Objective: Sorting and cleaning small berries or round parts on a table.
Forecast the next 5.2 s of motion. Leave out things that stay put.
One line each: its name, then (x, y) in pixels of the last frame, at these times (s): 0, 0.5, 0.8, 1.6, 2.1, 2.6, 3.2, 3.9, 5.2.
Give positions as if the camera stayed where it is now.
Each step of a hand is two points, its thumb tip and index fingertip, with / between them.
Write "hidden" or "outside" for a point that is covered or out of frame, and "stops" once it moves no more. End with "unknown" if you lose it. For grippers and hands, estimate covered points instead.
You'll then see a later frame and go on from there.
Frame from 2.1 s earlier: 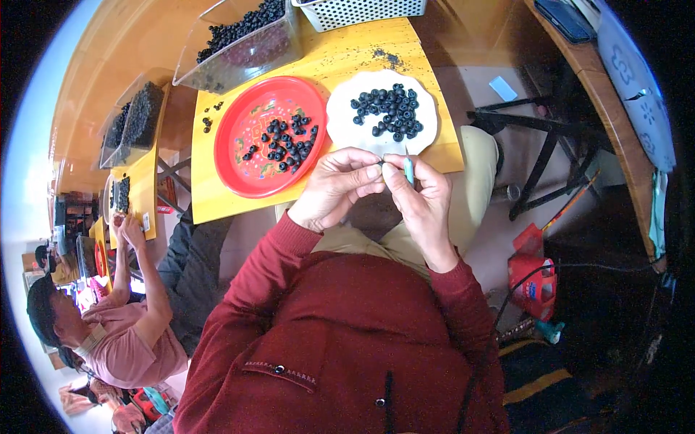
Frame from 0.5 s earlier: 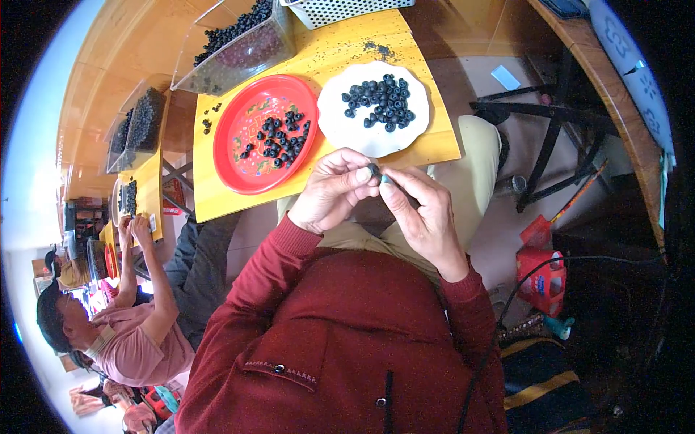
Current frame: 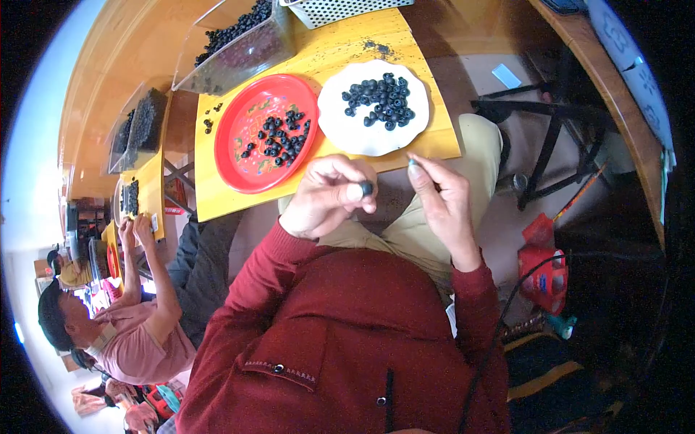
small teal-handled knife: (413, 164) (382, 180) (387, 187) (399, 185) (393, 193) (402, 193) (402, 195) (396, 205) (395, 161)
small dark round berry: (366, 188) (356, 178) (363, 187) (323, 167) (293, 129) hidden hidden hidden hidden
small dark round berry: hidden hidden hidden hidden hidden hidden (347, 116) (351, 135) (298, 180)
left hand: (355, 186)/(357, 179) (344, 181)/(347, 173) (350, 192)/(355, 183) (323, 174)/(321, 167) (290, 134)/(286, 130) (325, 132)/(325, 125) (347, 124)/(347, 113) (355, 142)/(353, 134) (302, 184)/(296, 174)
right hand: (411, 167)/(407, 156) (382, 187)/(380, 169) (364, 192)/(367, 176) (385, 187)/(382, 188) (379, 197)/(378, 194) (391, 198)/(386, 193) (391, 206)/(387, 201) (385, 214)/(383, 203) (383, 160)/(390, 145)

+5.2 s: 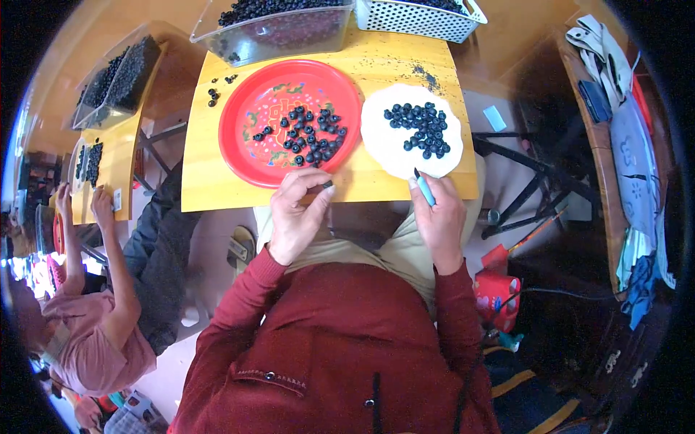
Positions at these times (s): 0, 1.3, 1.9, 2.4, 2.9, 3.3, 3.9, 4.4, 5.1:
small teal-handled knife: (425, 189) (419, 191) (424, 202) (405, 200) (404, 207) (417, 197) (419, 221) (446, 205) (440, 215)
small dark round berry: (327, 186) (363, 203) (377, 186) (380, 185) (388, 192) (395, 214) (399, 206) (418, 234) (417, 229)
left hand: (330, 191)/(326, 179) (362, 211)/(361, 194) (368, 188)/(373, 177) (369, 185)/(377, 174) (373, 190)/(384, 183) (385, 207)/(394, 200) (387, 204)/(395, 196) (407, 234)/(414, 229) (406, 229)/(413, 222)
right hand: (415, 186)/(423, 173) (412, 190)/(419, 173) (409, 200)/(414, 183) (406, 206)/(405, 188) (407, 213)/(407, 193) (422, 207)/(417, 192) (421, 229)/(419, 208) (449, 211)/(443, 196) (434, 220)/(424, 214)

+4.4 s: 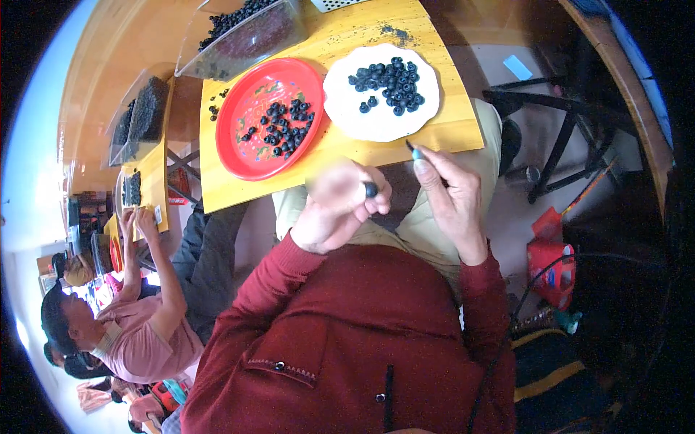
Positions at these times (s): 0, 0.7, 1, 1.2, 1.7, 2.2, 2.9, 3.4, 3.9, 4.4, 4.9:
small teal-handled knife: (418, 155) (407, 167) (404, 169) (402, 173) (404, 180) (415, 182) (421, 168) (405, 171) (377, 173) (381, 179) (408, 160)
small dark round berry: (370, 190) (379, 187) (354, 173) (301, 146) hidden hidden hidden hidden hidden hidden hidden
small dark round berry: (364, 107) (364, 107) (364, 107) (364, 107) (364, 107) (363, 107) (356, 129) (359, 155) (358, 162) (365, 169) (357, 194)
left hand: (356, 192)/(365, 185) (365, 188)/(373, 179) (350, 180)/(349, 169) (300, 152)/(296, 146) (314, 128)/(310, 117) (361, 118)/(363, 105) (353, 137)/(352, 123) (345, 158)/(352, 144) (344, 164)/(354, 155) (349, 171)/(360, 160) (348, 187)/(357, 179)
right hand: (418, 161)/(415, 146) (396, 172)/(392, 170) (392, 177)/(390, 172) (391, 180)/(388, 173) (394, 187)/(394, 179) (404, 189)/(402, 182) (408, 175)/(406, 167) (390, 177)/(391, 168) (374, 182)/(375, 169) (377, 187)/(379, 171) (405, 163)/(400, 161)

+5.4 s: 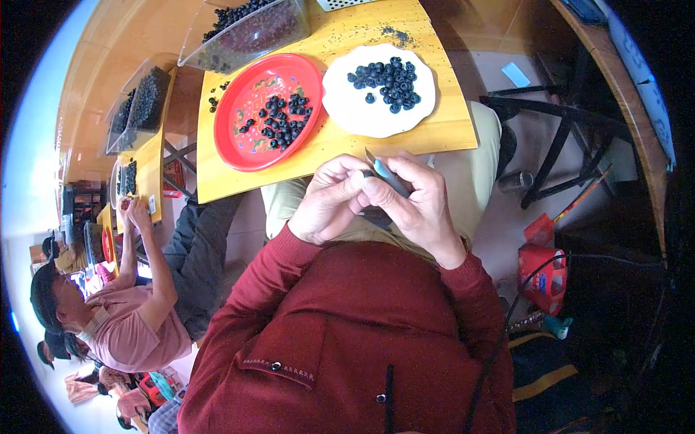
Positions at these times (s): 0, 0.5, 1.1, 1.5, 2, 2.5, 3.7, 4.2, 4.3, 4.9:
small teal-handled knife: (386, 174) (394, 161) (398, 175) (403, 179) (412, 175) (409, 169) (362, 158) (352, 160) (351, 160) (351, 165)
small dark round berry: (367, 175) (354, 173) (312, 116) hidden hidden hidden hidden hidden hidden hidden
small dark round berry: (370, 98) (370, 98) (370, 98) (369, 98) (364, 103) (354, 126) (337, 141) (334, 144) (332, 145) (331, 152)
left hand: (353, 174)/(363, 167) (346, 175)/(350, 166) (308, 120)/(307, 111) (369, 106)/(369, 94) (365, 112)/(365, 100) (349, 130)/(351, 118) (325, 146)/(332, 134) (322, 147)/(330, 136) (321, 148)/(329, 138) (320, 153)/(328, 145)
right hand: (368, 182)/(375, 172) (382, 167)/(378, 173) (387, 181)/(382, 181) (391, 185)/(387, 183) (396, 179)/(394, 178) (393, 173)/(390, 172) (348, 163)/(358, 157) (338, 165)/(350, 152) (340, 166)/(350, 152) (342, 170)/(350, 158)

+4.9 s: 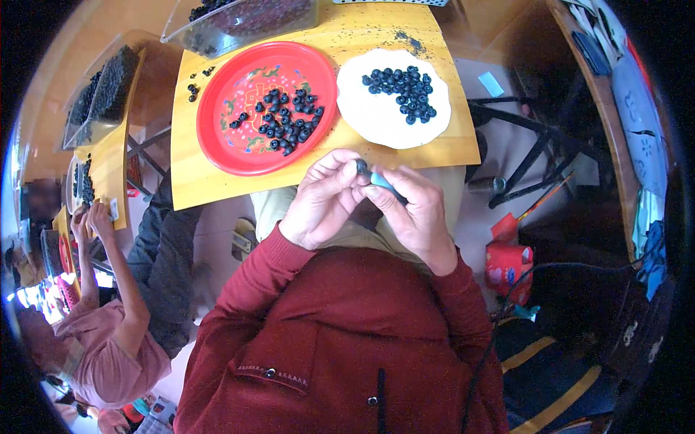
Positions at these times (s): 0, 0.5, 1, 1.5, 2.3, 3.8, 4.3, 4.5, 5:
small teal-handled knife: (380, 181) (392, 176) (397, 170) (409, 173) (413, 194) (427, 178) (422, 181) (428, 185) (412, 176)
small dark round berry: (361, 166) (365, 173) (376, 187) (379, 195) hidden hidden hidden hidden hidden
small dark round berry: hidden hidden hidden hidden hidden (386, 133) (378, 147) (379, 150) (383, 155)
left hand: (346, 165)/(355, 156) (349, 173)/(359, 165) (359, 185)/(371, 176) (363, 194)/(372, 183) (360, 127)/(360, 111) (379, 134)/(380, 126) (367, 145)/(372, 141) (368, 148)/(374, 143) (369, 156)/(379, 150)
right hand: (373, 187)/(375, 172) (381, 185)/(385, 168) (383, 179)/(382, 187) (395, 175)/(393, 187) (400, 199)/(398, 193) (427, 185)/(411, 181) (414, 169)/(405, 179) (422, 176)/(414, 189) (413, 186)/(408, 168)

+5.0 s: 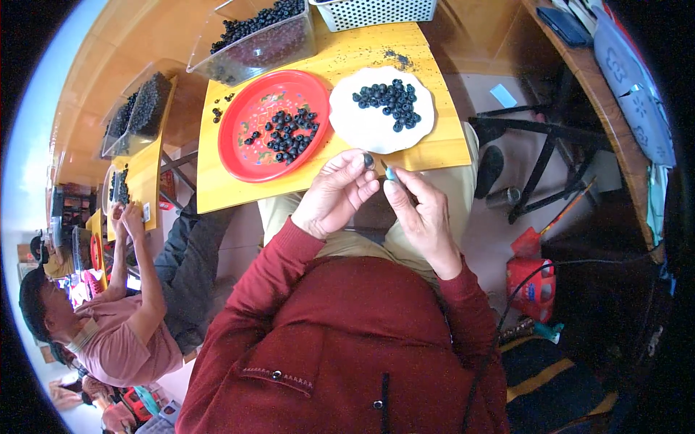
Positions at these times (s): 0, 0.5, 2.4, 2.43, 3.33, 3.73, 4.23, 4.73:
small teal-handled knife: (392, 176) (391, 181) (412, 177) (410, 177) (408, 199) (414, 201) (417, 198) (419, 194)
small dark round berry: (367, 159) (377, 168) (359, 177) (348, 171) hidden hidden hidden hidden
small dark round berry: (397, 127) (397, 127) (397, 127) (397, 127) (397, 127) (392, 120) (387, 129) (383, 141)
left hand: (353, 161)/(363, 156) (362, 166)/(371, 162) (350, 181)/(352, 174) (343, 177)/(343, 170) (355, 135)/(354, 124) (394, 132)/(391, 117) (384, 137)/(389, 127) (382, 150)/(382, 138)
right hand: (391, 184)/(390, 170) (392, 188)/(392, 171) (400, 182)/(395, 184) (400, 183)/(395, 185) (398, 203)/(394, 201) (403, 206)/(399, 202) (406, 204)/(402, 202) (406, 199)/(403, 197)

